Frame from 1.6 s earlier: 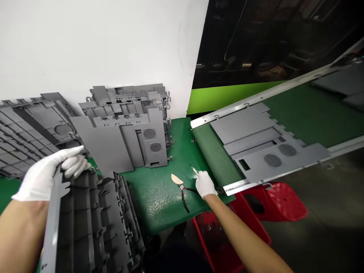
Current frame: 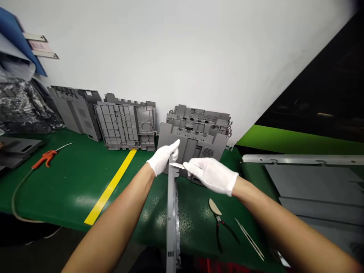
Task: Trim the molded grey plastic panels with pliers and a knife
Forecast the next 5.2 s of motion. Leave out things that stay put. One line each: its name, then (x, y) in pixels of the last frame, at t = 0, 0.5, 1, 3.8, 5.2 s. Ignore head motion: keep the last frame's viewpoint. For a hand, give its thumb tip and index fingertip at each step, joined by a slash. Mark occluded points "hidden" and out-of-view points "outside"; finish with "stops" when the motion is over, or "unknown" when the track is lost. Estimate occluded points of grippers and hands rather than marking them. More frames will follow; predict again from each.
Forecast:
grey molded plastic panel: (172, 220) (169, 220) (168, 225) (169, 233) (197, 229)
slim trimming knife: (183, 168) (174, 163) (172, 166) hidden (264, 226)
left hand: (181, 141)/(173, 158) (181, 144)/(173, 157) (181, 146)/(173, 157) (179, 158)/(175, 160) unknown
right hand: (185, 163)/(192, 177) (174, 160)/(185, 166) (173, 164)/(188, 171) unknown

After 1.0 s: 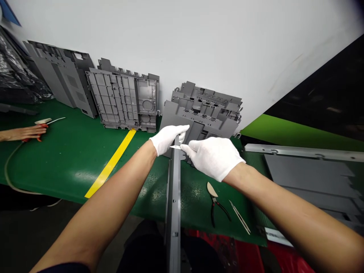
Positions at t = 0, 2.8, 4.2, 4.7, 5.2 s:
grey molded plastic panel: (173, 206) (174, 214) (224, 221) (178, 216) (171, 201)
slim trimming knife: (181, 148) hidden (305, 221) (162, 129) (173, 144)
left hand: (192, 126)/(181, 139) (187, 140)/(182, 141) unknown

